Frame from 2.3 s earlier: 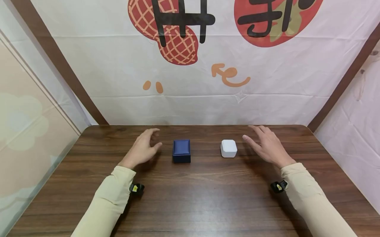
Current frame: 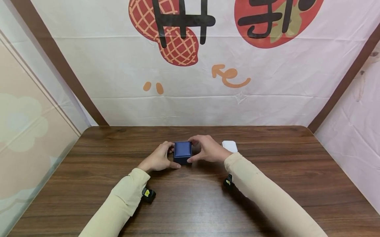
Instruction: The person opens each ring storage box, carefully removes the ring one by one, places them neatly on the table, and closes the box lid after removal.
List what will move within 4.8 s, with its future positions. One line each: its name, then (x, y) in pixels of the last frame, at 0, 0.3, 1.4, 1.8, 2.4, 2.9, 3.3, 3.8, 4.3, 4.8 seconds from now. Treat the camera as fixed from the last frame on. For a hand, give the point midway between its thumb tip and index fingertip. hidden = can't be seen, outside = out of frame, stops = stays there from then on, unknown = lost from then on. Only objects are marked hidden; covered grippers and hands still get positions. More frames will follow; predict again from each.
gold ring: hidden hidden (183, 155) (183, 155) (183, 155) (183, 155) (183, 155) (183, 155) (184, 155) (183, 164)
right hand: (180, 150) (180, 148) (180, 139) (181, 138) (184, 141) (179, 153) (177, 154) (176, 155) (178, 156) (178, 164)

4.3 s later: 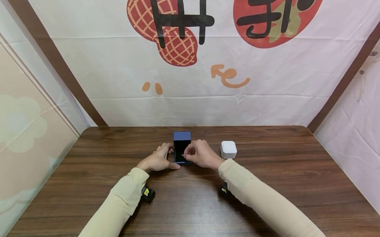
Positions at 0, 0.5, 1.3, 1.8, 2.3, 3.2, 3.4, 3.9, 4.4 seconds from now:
gold ring: (183, 155) (182, 164) (182, 179) stops
right hand: (177, 156) (177, 165) (177, 182) (177, 181) (179, 170) (184, 141) (184, 139) (181, 141) (180, 143)

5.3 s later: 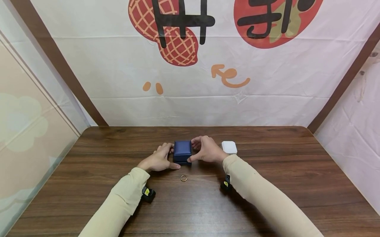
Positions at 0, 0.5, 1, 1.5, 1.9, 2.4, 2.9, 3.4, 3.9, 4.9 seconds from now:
left hand: (171, 157) (170, 156) (170, 156) (175, 141) (195, 141) (211, 145) (219, 147) (219, 148) (219, 146) (218, 139)
right hand: (181, 151) (182, 152) (191, 144) (217, 142) (228, 146) (227, 149) (225, 152) stops

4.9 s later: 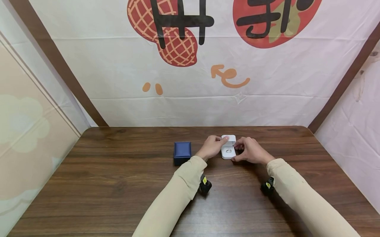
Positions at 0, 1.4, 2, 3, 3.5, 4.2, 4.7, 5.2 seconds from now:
thin silver ring: (228, 151) (229, 150) (229, 150) (228, 151) (228, 167) (231, 172) stops
left hand: (218, 139) (219, 150) (220, 150) (218, 151) (219, 168) (217, 168) (217, 167) (216, 155)

